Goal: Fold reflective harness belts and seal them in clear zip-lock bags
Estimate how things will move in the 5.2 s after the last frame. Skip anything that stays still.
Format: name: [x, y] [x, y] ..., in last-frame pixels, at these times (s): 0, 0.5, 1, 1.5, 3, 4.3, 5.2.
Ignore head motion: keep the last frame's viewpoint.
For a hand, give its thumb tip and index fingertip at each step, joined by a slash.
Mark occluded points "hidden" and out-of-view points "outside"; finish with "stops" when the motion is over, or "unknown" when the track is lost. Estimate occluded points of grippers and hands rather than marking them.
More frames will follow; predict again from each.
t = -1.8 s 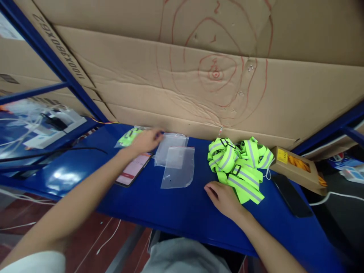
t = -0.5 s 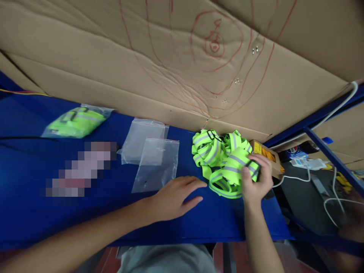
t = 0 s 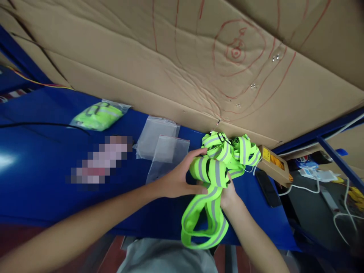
neon green reflective harness belt: [208, 193] [208, 198] [203, 186] [204, 178] [195, 211] [201, 198] [224, 222]
left hand: [208, 191]/[209, 153] [200, 183]/[206, 163] [193, 168]/[197, 150] [190, 153]/[195, 146] [199, 155]/[195, 161] [192, 167]/[208, 164] [210, 206]/[234, 202]

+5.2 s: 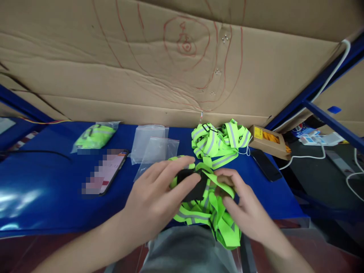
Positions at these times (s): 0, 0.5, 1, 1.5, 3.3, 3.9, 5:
neon green reflective harness belt: [205, 199] [191, 196] [194, 180] [197, 200] [163, 210] [188, 198] [183, 219]
left hand: [180, 185]/[200, 178] [159, 164]/[156, 164] [155, 155]/[161, 147] [194, 196]/[201, 180] [24, 215]/[12, 204] [159, 209]/[177, 180] unknown
right hand: [219, 195]/[214, 172] [239, 190]/[239, 191] [235, 158]/[229, 158] [202, 193]/[195, 173] [263, 192]/[254, 176] [219, 216]/[205, 199] [299, 181]/[300, 170]

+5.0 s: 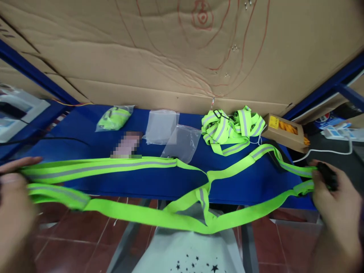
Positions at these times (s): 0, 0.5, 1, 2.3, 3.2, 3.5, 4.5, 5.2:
neon green reflective harness belt: [191, 197] [194, 198] [201, 198] [203, 185] [221, 149] [210, 156] [205, 154] [201, 168]

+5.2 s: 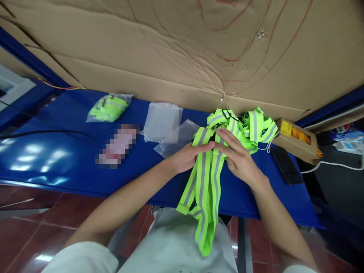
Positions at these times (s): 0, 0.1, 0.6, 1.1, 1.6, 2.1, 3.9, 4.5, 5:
neon green reflective harness belt: [205, 178] [204, 179] [206, 181] [207, 184] [217, 178] [217, 176] [208, 182] [214, 184] [215, 178]
left hand: [213, 143]/[219, 142] [215, 144]/[218, 141] [220, 164]/[220, 151] [224, 169]/[223, 155] [222, 178]/[231, 179] [217, 149]/[231, 169] unknown
right hand: [226, 152]/[210, 146] [223, 155]/[210, 146] [214, 152]/[212, 140] [213, 152]/[214, 143] [228, 153]/[231, 142] [224, 156]/[221, 142] [210, 155]/[209, 149] [216, 155]/[213, 145] [222, 154]/[219, 144]

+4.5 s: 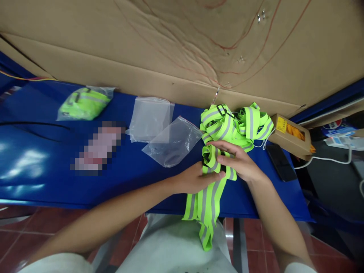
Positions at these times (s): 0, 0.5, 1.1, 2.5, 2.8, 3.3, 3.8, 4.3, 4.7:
neon green reflective harness belt: [209, 188] [210, 183] [204, 191] [177, 139] [174, 139] [211, 173] [218, 176] [213, 178] [223, 170]
left hand: [226, 175]/[222, 177] [210, 150]/[233, 175] [208, 148]/[215, 145] [140, 96]/[155, 89] [139, 97]/[152, 86] [212, 167]/[212, 131] [225, 173]/[226, 157] [223, 177]/[225, 168] [228, 179]/[239, 179]
right hand: [211, 157]/[208, 146] [218, 155]/[214, 145] [209, 164]/[204, 155] [201, 161]/[200, 151] [209, 184]/[199, 162] [208, 167]/[205, 145] [216, 160]/[224, 151] [210, 164]/[213, 157] [225, 155]/[230, 146]

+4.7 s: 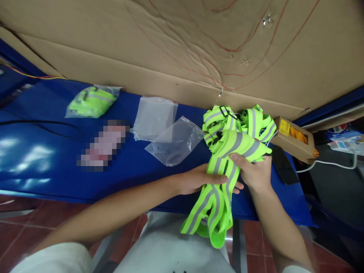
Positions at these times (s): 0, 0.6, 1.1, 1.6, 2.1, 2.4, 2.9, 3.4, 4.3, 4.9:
neon green reflective harness belt: [225, 171] [218, 176] [207, 176] [211, 170] [217, 170] [214, 172] [215, 161] [209, 160] [220, 162] [215, 160]
left hand: [230, 179]/[240, 180] [227, 184]/[234, 175] [218, 165]/[227, 166] [221, 171]/[221, 166] [222, 175]/[224, 163] [219, 171]/[227, 163] [210, 173]/[218, 152] [203, 169]/[214, 141] [201, 149]/[210, 150] [211, 171]/[219, 150]
right hand: [226, 156]/[231, 147] [227, 154]/[233, 143] [220, 171]/[214, 157] [227, 162]/[219, 138] [223, 160]/[225, 147] [221, 167]/[216, 158] [223, 154]/[226, 132] [214, 162]/[206, 146] [222, 166]/[221, 153] [220, 165]/[219, 134]

